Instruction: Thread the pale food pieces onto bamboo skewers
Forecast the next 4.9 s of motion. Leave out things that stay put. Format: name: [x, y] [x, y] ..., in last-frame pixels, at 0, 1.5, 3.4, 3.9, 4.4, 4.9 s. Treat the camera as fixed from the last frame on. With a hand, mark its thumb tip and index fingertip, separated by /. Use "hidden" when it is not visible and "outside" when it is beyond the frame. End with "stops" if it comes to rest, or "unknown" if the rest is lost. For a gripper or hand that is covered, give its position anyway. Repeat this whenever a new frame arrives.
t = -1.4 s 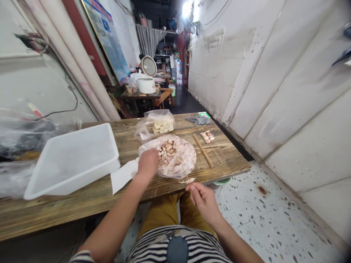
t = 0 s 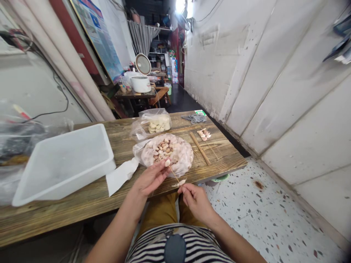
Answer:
pale food piece: [167, 163] [167, 164] [183, 176] [183, 176] [179, 181] [179, 180]
left hand: [166, 163]/[168, 160] [168, 163]/[169, 160] [157, 156]/[159, 157] [169, 161]/[169, 156] [168, 165]/[167, 160] [168, 165]/[163, 161]
right hand: [183, 189]/[179, 195] [181, 190]/[177, 198] [188, 184]/[184, 191] [187, 186]/[183, 192] [183, 190]/[180, 197] [183, 191]/[180, 198]

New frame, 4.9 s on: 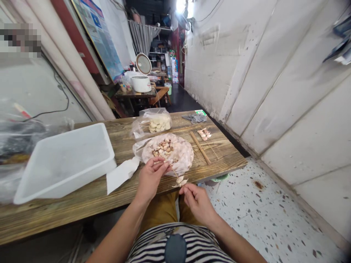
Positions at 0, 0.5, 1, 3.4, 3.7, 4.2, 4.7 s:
bamboo skewer with pale food: [179, 178] [179, 179] [178, 178] [188, 178] [187, 178] [178, 174] [178, 175]
pale food piece: [180, 179] [180, 179] [180, 179] [189, 176] [188, 176] [179, 174] [179, 174]
pale food piece: [167, 162] [167, 165] [169, 166] [186, 172] [185, 172] [177, 171] [176, 172]
left hand: [168, 164]/[163, 160] [168, 164]/[164, 163] [168, 168]/[167, 165] [171, 150]/[170, 150] [170, 154]/[170, 155] [167, 157]/[165, 153] [167, 157]/[169, 154]
right hand: [184, 189]/[181, 197] [184, 190]/[180, 196] [184, 189]/[179, 196] [192, 186]/[188, 191] [191, 186]/[187, 191] [183, 182]/[179, 187] [183, 183]/[178, 189]

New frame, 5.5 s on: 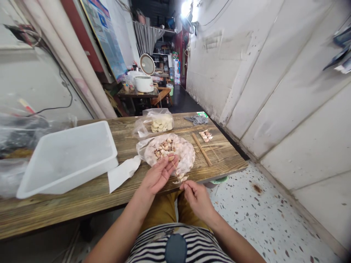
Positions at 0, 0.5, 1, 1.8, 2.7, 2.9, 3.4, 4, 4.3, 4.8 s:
bamboo skewer with pale food: [180, 176] [180, 175] [179, 176] [180, 173] [186, 174] [187, 174] [183, 173] [180, 176] stops
pale food piece: [181, 176] [181, 175] [180, 176] [181, 172] [187, 173] [188, 173] [184, 173] [182, 176] [181, 176] [182, 179]
pale food piece: [179, 173] [179, 172] [178, 173] [179, 168] [185, 170] [186, 170] [182, 169] [179, 173] stops
pale food piece: [171, 158] [170, 157] [171, 158] [177, 164] [183, 166] [184, 167] [180, 165] [177, 169] stops
pale food piece: hidden hidden hidden hidden hidden hidden [171, 155] [172, 159] [172, 160] [173, 163]
left hand: [168, 159]/[172, 155] [167, 158]/[171, 157] [167, 159]/[171, 157] [174, 165]/[178, 161] [162, 154]/[167, 154] unknown

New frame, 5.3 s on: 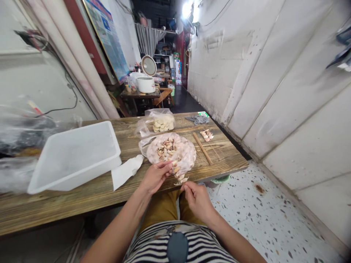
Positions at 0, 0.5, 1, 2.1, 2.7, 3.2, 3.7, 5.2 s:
bamboo skewer with pale food: [180, 175] [179, 170] [184, 169] [186, 170] [187, 171] [187, 171] [184, 171] [181, 171]
pale food piece: [182, 177] [181, 172] [185, 171] [188, 172] [188, 172] [188, 173] [185, 173] [184, 174]
pale food piece: [179, 173] [179, 168] [183, 167] [186, 169] [186, 168] [186, 169] [183, 170] [181, 171]
pale food piece: [177, 169] [177, 165] [181, 163] [183, 165] [185, 166] [185, 166] [181, 166] [180, 166]
pale food piece: [174, 164] [174, 161] [180, 161] [182, 162] [183, 163] [183, 163] [179, 162] [178, 163]
pale food piece: hidden hidden hidden hidden hidden [172, 147] [176, 157] [174, 159]
left hand: [174, 165]/[174, 163] [170, 164]/[173, 159] [161, 156]/[163, 153] [164, 149]/[162, 145] [168, 146]/[169, 147] [173, 148]/[173, 146] [176, 157]/[174, 156] [173, 160]/[173, 159]
right hand: [186, 187]/[182, 194] [185, 182]/[179, 186] [189, 180]/[184, 183] [191, 181]/[185, 183] [191, 181]/[185, 183] [191, 181]/[186, 184] [188, 182]/[182, 185] [188, 184]/[181, 187]

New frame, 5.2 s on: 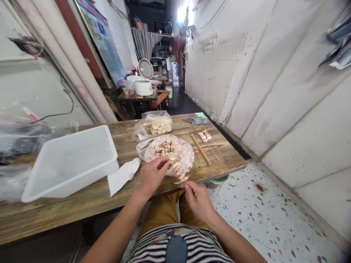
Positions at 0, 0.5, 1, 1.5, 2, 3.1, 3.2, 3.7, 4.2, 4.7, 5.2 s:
bamboo skewer with pale food: [179, 173] [179, 173] [177, 169] [177, 174] [185, 161] [205, 136] stops
bamboo skewer: hidden hidden hidden hidden hidden hidden hidden [198, 146] [193, 182] [181, 184] [183, 183]
pale food piece: [182, 176] [181, 176] [179, 174] [177, 178] [187, 164] hidden hidden hidden hidden hidden hidden
pale food piece: [179, 172] [179, 172] [177, 170] [176, 173] [185, 161] hidden hidden hidden hidden hidden hidden
pale food piece: [178, 168] [177, 169] [175, 166] [175, 169] [183, 158] hidden hidden hidden hidden hidden hidden
pale food piece: [175, 165] [176, 166] [173, 162] [174, 165] [182, 155] hidden hidden hidden hidden hidden hidden
pale food piece: [171, 161] [174, 163] [172, 159] [173, 162] [181, 153] hidden hidden hidden hidden hidden hidden
left hand: [170, 162]/[171, 161] [171, 166]/[173, 163] [169, 158]/[174, 157] [174, 159]/[175, 163] [169, 160]/[172, 157] [170, 185]/[174, 182] [173, 188]/[177, 185] [162, 170]/[164, 165] [163, 154]/[165, 155] [162, 155]/[163, 152] [160, 156]/[161, 152]
right hand: [186, 185]/[180, 189] [185, 186]/[180, 191] [183, 185]/[178, 191] [181, 188]/[175, 194] [191, 173]/[187, 178] [204, 150]/[204, 152] [198, 162]/[199, 162] [195, 154]/[198, 154] [194, 184]/[192, 184] [186, 190]/[180, 183] [189, 190]/[182, 184]

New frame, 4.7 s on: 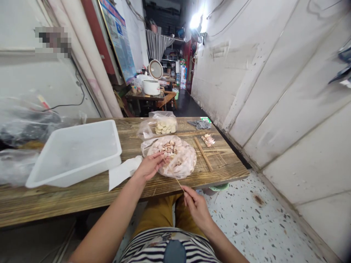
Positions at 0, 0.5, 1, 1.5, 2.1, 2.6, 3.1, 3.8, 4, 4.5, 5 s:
bamboo skewer: [181, 187] [183, 186] [183, 186] [179, 174] [175, 173] [175, 172] [177, 173] [177, 173] [178, 175] [175, 177] [175, 181]
pale food piece: [166, 156] [165, 155] [170, 157] [171, 160] [170, 159] [170, 158] [171, 157] [172, 160] [173, 160] [170, 160] [173, 164]
left hand: [165, 155]/[166, 153] [163, 156]/[164, 152] [171, 158]/[170, 155] [170, 158]/[171, 158] [168, 158]/[169, 157] [168, 159]/[170, 157] [169, 157]/[170, 155] [171, 161]/[172, 158] [171, 162]/[173, 158] [171, 161]/[172, 157] [173, 166]/[174, 161]
right hand: [186, 194]/[180, 185] [189, 194]/[182, 187] [185, 193]/[182, 182] [182, 183]/[177, 176] [182, 185]/[176, 177] [182, 185]/[176, 178] [184, 185]/[177, 178] [185, 187]/[177, 180] [185, 187]/[178, 183] [180, 190]/[174, 191] [181, 194]/[173, 194]

